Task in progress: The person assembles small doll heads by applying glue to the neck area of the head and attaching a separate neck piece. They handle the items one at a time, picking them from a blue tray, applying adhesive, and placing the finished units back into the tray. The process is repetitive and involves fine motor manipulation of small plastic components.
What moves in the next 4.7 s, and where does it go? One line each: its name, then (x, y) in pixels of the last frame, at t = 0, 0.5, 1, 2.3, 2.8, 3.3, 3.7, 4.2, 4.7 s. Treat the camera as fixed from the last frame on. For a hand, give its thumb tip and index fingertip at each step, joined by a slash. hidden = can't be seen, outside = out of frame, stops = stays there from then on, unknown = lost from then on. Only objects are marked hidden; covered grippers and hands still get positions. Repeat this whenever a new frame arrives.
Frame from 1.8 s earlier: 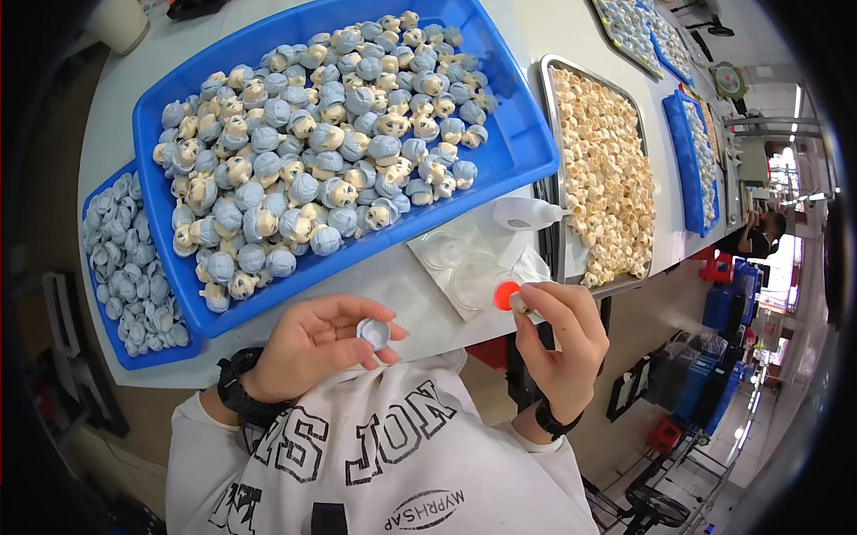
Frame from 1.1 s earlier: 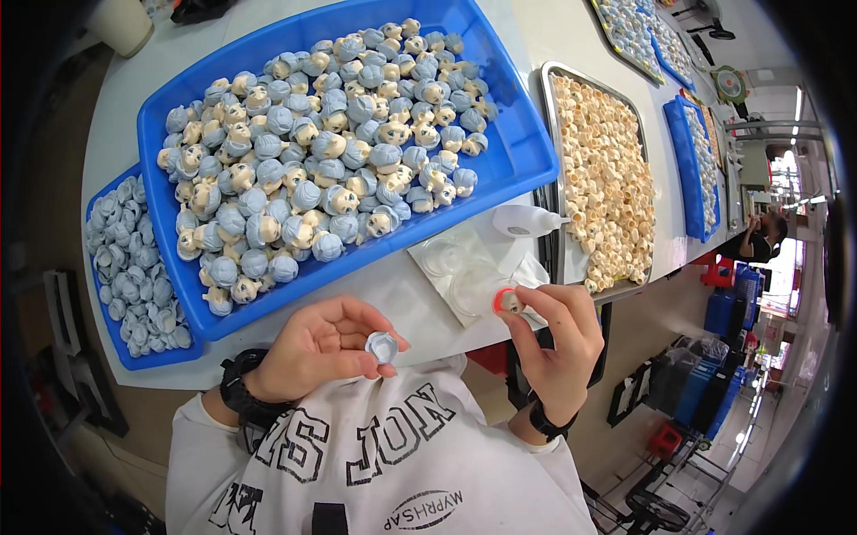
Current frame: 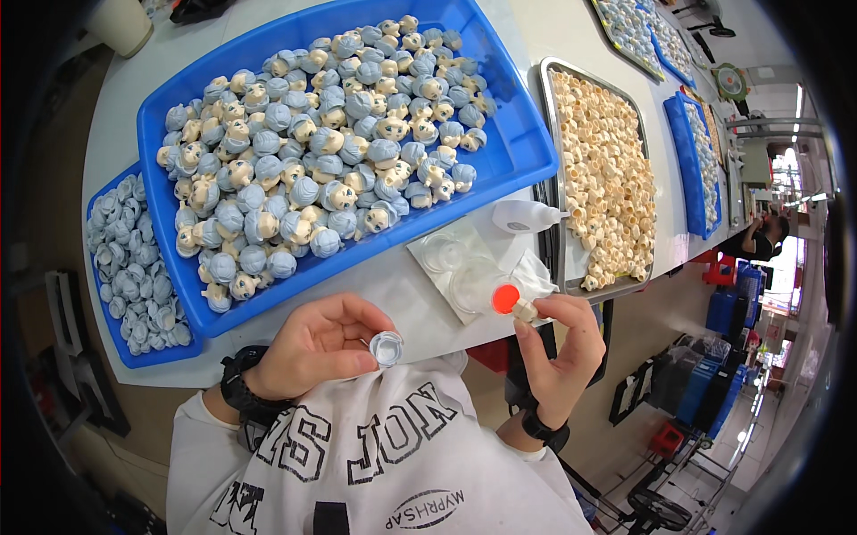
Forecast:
white plastic glue bottle: (525, 215) (525, 215) (525, 215) (525, 215) (525, 215) (525, 215) (518, 216) (561, 320) (554, 345)
cream doll head: (525, 310) (415, 369) (403, 363) hidden hidden hidden hidden hidden hidden
left hand: (369, 366)/(384, 323) (377, 373)/(396, 326) (382, 378)/(398, 331) (178, 322)/(125, 302) (148, 319)/(120, 304) (143, 333)/(112, 323) (143, 340)/(116, 326) stops
right hand: (519, 324)/(541, 306) (418, 381)/(430, 357) (409, 378)/(414, 349) outside unknown

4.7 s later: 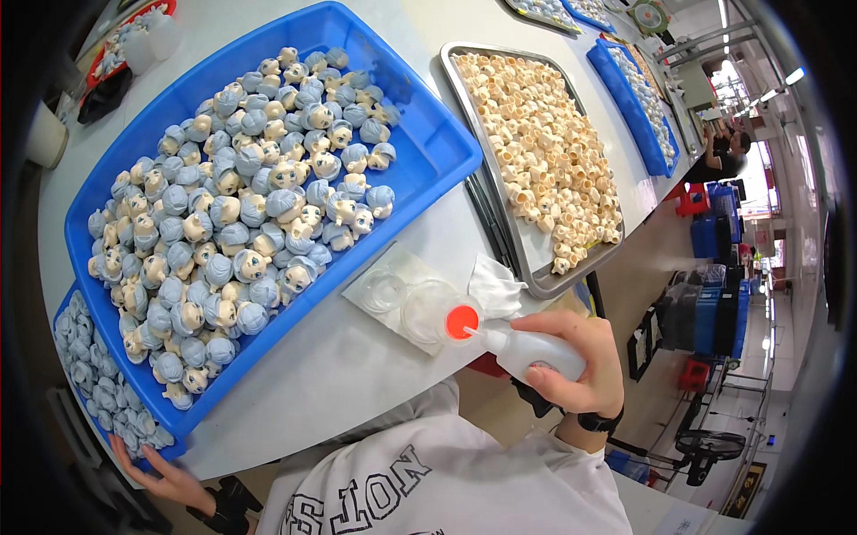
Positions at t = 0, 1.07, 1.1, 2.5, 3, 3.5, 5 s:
white plastic glue bottle: (533, 354) (535, 358) (534, 358) (526, 359) (523, 358) (517, 352) (452, 226)
right hand: (532, 375)/(521, 325) (541, 376)/(529, 329) (541, 375)/(529, 329) (520, 379)/(522, 340) (516, 381)/(523, 344) (515, 373)/(514, 336) (576, 217)/(584, 197)

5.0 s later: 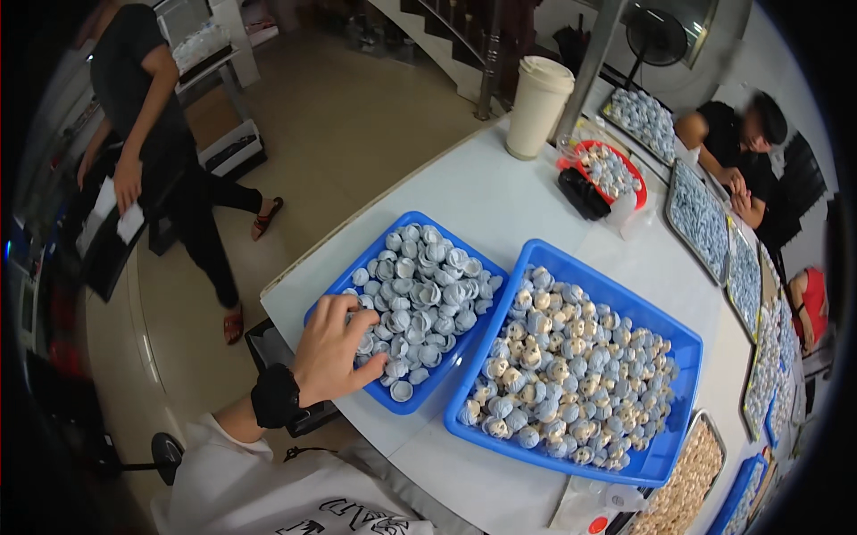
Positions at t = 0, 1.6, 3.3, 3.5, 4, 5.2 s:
cream doll head: hidden hidden (598, 532) (600, 531) (595, 530) (499, 524)
left hand: (379, 357)/(374, 318) (377, 333)/(371, 313) (494, 509)/(497, 492) (497, 507)/(500, 491) (490, 507)/(509, 484) (497, 520)/(486, 517)
right hand: outside outside outside/(610, 528) outside/(611, 526) outside/(604, 528) (475, 516)/(516, 500)

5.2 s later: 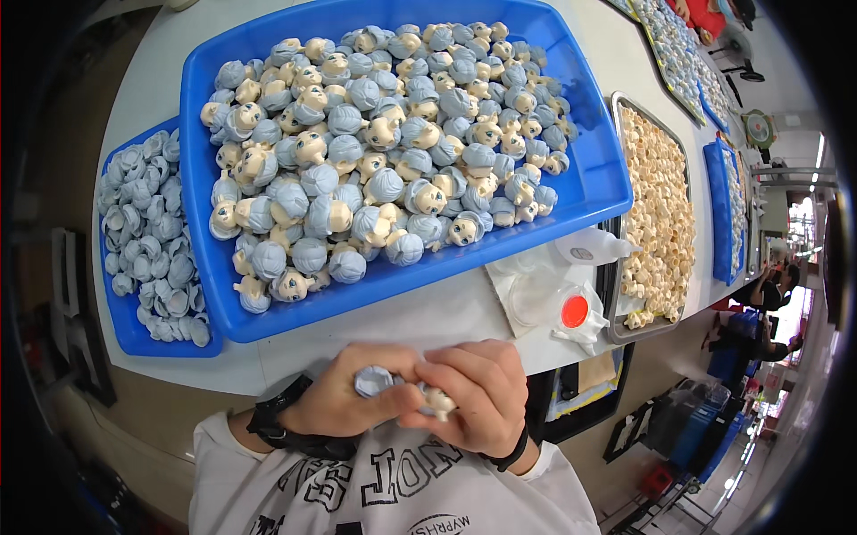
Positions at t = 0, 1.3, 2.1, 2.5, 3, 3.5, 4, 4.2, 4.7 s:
handful of light blue doll hair caps: (374, 383) (374, 388) (382, 385) (384, 395) (379, 393) (384, 393) (395, 406) (391, 407) (384, 401)
cream doll head: hidden (640, 318) (504, 456) (440, 405) (584, 324) (535, 391) (444, 421) (433, 422) (439, 391)
light blue doll hair cap: hidden (405, 389) (421, 390) (417, 400) (416, 399) (422, 398) (429, 410) (420, 410) (426, 399)
left hand: (425, 402)/(422, 393) (408, 421)/(424, 388) (424, 425)/(437, 383) (429, 431)/(422, 401) (423, 430)/(417, 401) (425, 427)/(424, 400) (438, 442)/(427, 412) (427, 442)/(417, 411) (415, 374)/(424, 407)
right hand: (398, 412)/(428, 360) (646, 316)/(658, 307) (497, 476)/(525, 435) (448, 432)/(467, 401) (574, 338)/(598, 309) (517, 390)/(555, 374) (439, 436)/(454, 410) (427, 432)/(445, 402) (403, 409)/(433, 365)

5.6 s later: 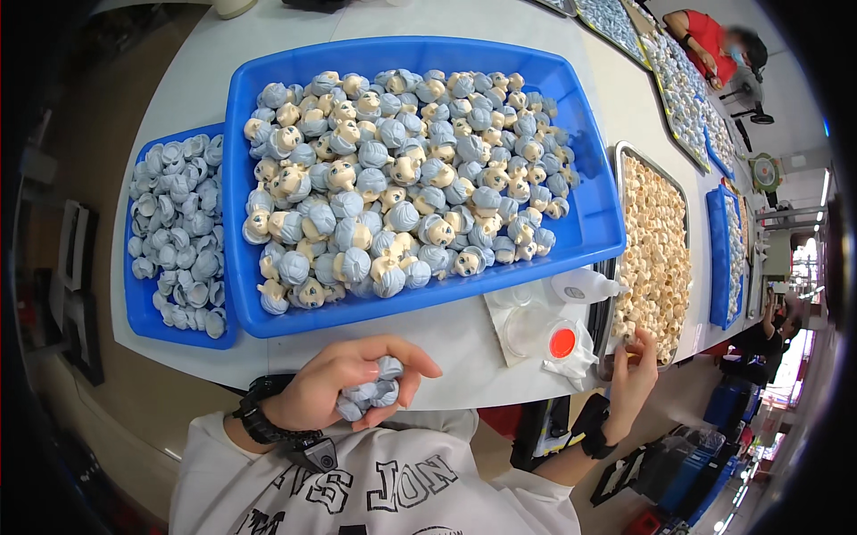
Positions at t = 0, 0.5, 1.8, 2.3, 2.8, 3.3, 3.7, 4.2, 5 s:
handful of light blue doll hair caps: (367, 393) hidden (374, 383) (378, 383) (376, 396) (371, 397) (371, 397) (365, 391) (205, 400)
cream doll head: (633, 346) (467, 456) (570, 356) (506, 407) (436, 416) (421, 415) (417, 415) (418, 396) hidden
light blue doll hair cap: (388, 366) hidden (407, 370) (416, 394) (418, 411) (405, 405) (401, 406) (406, 386) hidden
left hand: (382, 355)/(427, 374) (426, 430)/(447, 425) (413, 390)/(421, 366) (413, 422)/(421, 378) (414, 438)/(420, 391) (408, 416)/(416, 323) (400, 414)/(427, 344) (388, 394)/(426, 384) (289, 407)/(285, 326)
right hand: (624, 348)/(636, 333) (462, 477)/(484, 439) (568, 371)/(580, 348) (502, 415)/(523, 394) (449, 428)/(448, 404) (391, 433)/(409, 380) (388, 434)/(409, 382) (393, 442)/(453, 355) (625, 398)/(624, 381)

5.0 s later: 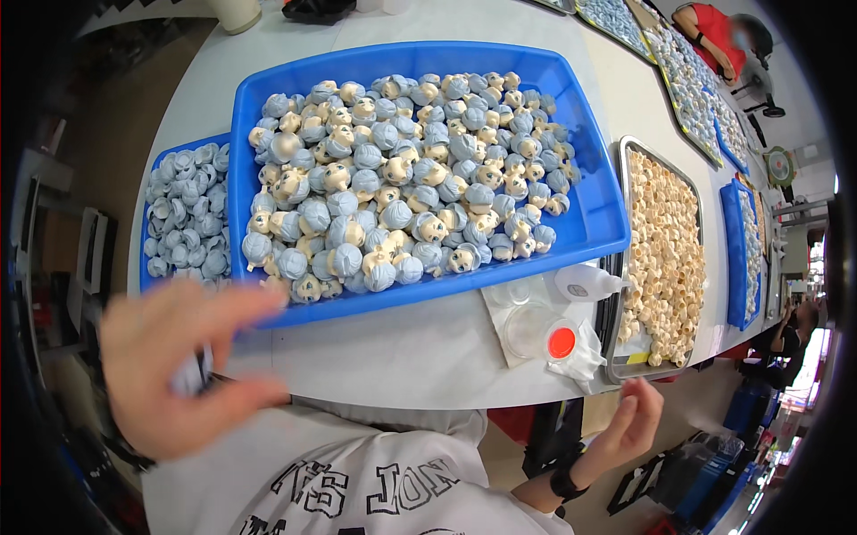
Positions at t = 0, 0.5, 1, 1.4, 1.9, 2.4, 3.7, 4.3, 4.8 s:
handful of light blue doll hair caps: (191, 373) hidden hidden hidden hidden hidden hidden hidden (278, 349)
doll head with blue hair: hidden hidden (402, 472) (392, 486) (389, 491) (392, 490) (410, 475) (389, 471) hidden
left hand: (271, 389)/(264, 310) (375, 182)/(398, 157) (380, 471)/(397, 451) (396, 501)/(405, 468) (386, 513)/(398, 474) (383, 509)/(404, 478) (398, 500)/(418, 456) (384, 490)/(403, 453) (321, 345)/(288, 248)
right hand: (632, 400)/(632, 382) (551, 439)/(561, 411) (431, 488)/(416, 410) (418, 486)/(387, 445) (410, 495)/(394, 451) (409, 495)/(390, 451) (433, 480)/(406, 436) (407, 469)/(390, 431) (652, 359)/(665, 345)

